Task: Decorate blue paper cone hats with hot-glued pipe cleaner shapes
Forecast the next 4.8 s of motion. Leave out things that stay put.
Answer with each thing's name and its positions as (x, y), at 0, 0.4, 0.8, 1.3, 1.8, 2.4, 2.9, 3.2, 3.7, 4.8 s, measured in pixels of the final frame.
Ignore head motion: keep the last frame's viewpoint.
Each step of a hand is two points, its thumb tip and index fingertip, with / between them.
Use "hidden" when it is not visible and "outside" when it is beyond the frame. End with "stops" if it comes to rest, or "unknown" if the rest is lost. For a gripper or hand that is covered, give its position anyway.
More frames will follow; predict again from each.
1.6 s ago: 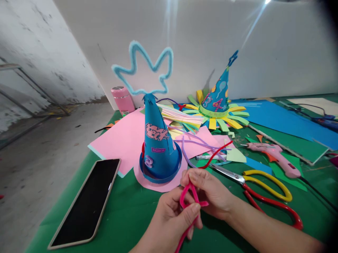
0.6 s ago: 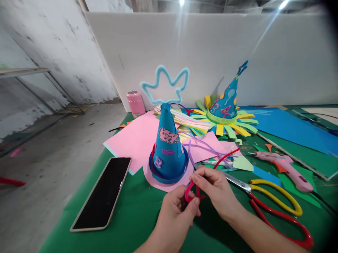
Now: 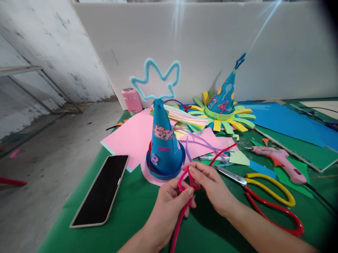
hot pink pipe cleaner: (190, 187) (184, 182) (181, 178) (181, 180) (186, 181) (188, 193) (190, 188) (192, 185) (192, 187) (191, 182)
left hand: (194, 187)/(191, 194) (188, 183)/(185, 188) (185, 181)/(182, 185) (187, 184)/(184, 189) (188, 184)/(190, 184) (181, 179)/(180, 184) (177, 176)/(183, 182) (180, 177)/(181, 183) (183, 181)/(183, 183) (182, 186)/(187, 177)
right hand: (190, 169)/(187, 174) (187, 177)/(189, 182) (186, 179)/(187, 186) (186, 181)/(185, 188) (188, 178)/(189, 186) (187, 187)/(193, 195) (189, 179)/(192, 187) (190, 177)/(195, 185) (190, 178)/(194, 186) (190, 174)/(195, 183)

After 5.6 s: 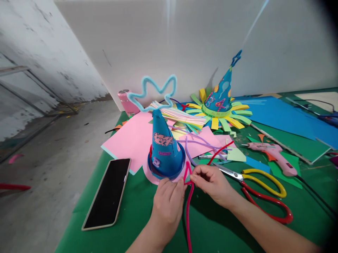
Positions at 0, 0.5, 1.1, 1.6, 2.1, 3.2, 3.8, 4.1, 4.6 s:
hot pink pipe cleaner: (192, 184) (192, 184) (192, 184) (192, 185) (193, 185) (195, 184) (192, 177) (188, 178) (189, 179)
left hand: (183, 188)/(189, 182) (184, 189)/(189, 185) (182, 188)/(187, 184) (185, 189)/(188, 187) (186, 190)/(189, 191) (186, 183)/(188, 188) (195, 178)/(196, 182) (189, 179)/(192, 183) (189, 181)/(191, 184)
right hand: (190, 176)/(196, 183) (191, 177)/(196, 183) (191, 174)/(196, 181) (191, 176)/(197, 182) (191, 177)/(195, 182) (195, 178)/(201, 186) (199, 169)/(196, 177) (195, 175)/(192, 178) (193, 178)/(193, 184)

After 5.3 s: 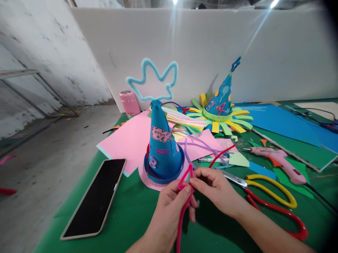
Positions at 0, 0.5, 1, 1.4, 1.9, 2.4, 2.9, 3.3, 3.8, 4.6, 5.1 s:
hot pink pipe cleaner: (190, 186) (191, 186) (192, 186) (191, 184) (187, 181) (190, 180) (192, 178) (192, 182) (200, 193) stops
left hand: (191, 185)/(195, 192) (191, 186)/(196, 192) (193, 187)/(196, 194) (190, 184)/(193, 191) (190, 183)/(190, 191) (196, 184)/(196, 189) (197, 180)/(197, 182) (196, 184)/(194, 188) (203, 195)/(201, 205) (201, 192)/(199, 206) (204, 195)/(199, 205)
right hand: (192, 180)/(196, 189) (192, 180)/(195, 189) (193, 180)/(197, 187) (193, 178)/(196, 187) (190, 181)/(193, 187) (193, 175)/(195, 182) (195, 175)/(197, 182) (197, 178)/(197, 187) (198, 173)/(202, 183) (197, 175)/(206, 186) (197, 177)/(202, 188)

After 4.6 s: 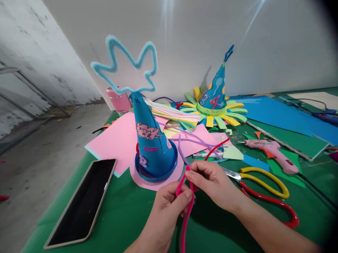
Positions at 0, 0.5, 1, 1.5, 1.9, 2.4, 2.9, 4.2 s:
hot pink pipe cleaner: (191, 190) (192, 191) (183, 182) (180, 181) (180, 181) (184, 184) (186, 195) (187, 189)
left hand: (193, 190)/(189, 205) (195, 193)/(190, 204) (186, 185)/(183, 191) (182, 183)/(180, 185) (181, 181)/(179, 186) (185, 184)/(183, 188) (187, 190)/(185, 195) (189, 187)/(188, 191)
right hand: (187, 173)/(197, 184) (187, 175)/(193, 186) (187, 180)/(190, 188) (184, 180)/(186, 188) (187, 171)/(185, 180) (194, 181)/(191, 182) (188, 187)/(191, 192) (190, 185)/(190, 192)

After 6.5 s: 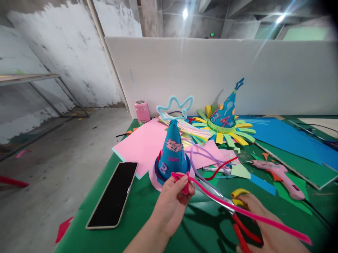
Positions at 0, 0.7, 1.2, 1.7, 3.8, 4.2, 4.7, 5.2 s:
hot pink pipe cleaner: (191, 181) (203, 183) (204, 178) (203, 176) (207, 176) (205, 175) (205, 175) (203, 180)
left hand: (187, 177)/(186, 182) (199, 182)/(198, 186) (200, 176)/(203, 180) (200, 174)/(200, 175) (204, 176)/(204, 176) (202, 174)/(201, 176) (203, 175)/(203, 176) (206, 177)/(207, 178)

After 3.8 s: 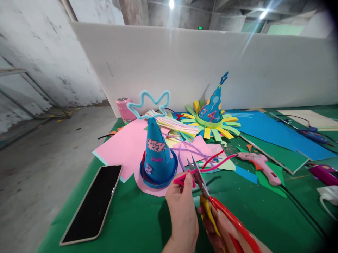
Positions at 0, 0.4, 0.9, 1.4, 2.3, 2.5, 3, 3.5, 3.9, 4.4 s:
hot pink pipe cleaner: (191, 175) (190, 174) (190, 174) (187, 179) (192, 193) (188, 195) (185, 188) (185, 189) (187, 184) (186, 183)
scissors with red and yellow handles: (210, 199) (209, 198) (209, 197) (212, 196) (228, 182) stops
left hand: (189, 175)/(189, 175) (186, 174)/(186, 175) (188, 175)/(188, 175) (191, 176)/(192, 176) (200, 196)/(198, 205) (195, 200)/(193, 206) (192, 194)/(190, 203) (192, 196)/(191, 204) (193, 194)/(192, 196) (192, 192)/(191, 196)
right hand: (212, 210)/(197, 213) (208, 203)/(197, 211) (207, 202)/(197, 211) (210, 206)/(204, 213) (218, 189)/(214, 190) (195, 195)/(199, 205) (193, 193)/(196, 201) (190, 190)/(194, 198) (192, 187)/(194, 195) (191, 184)/(193, 194)

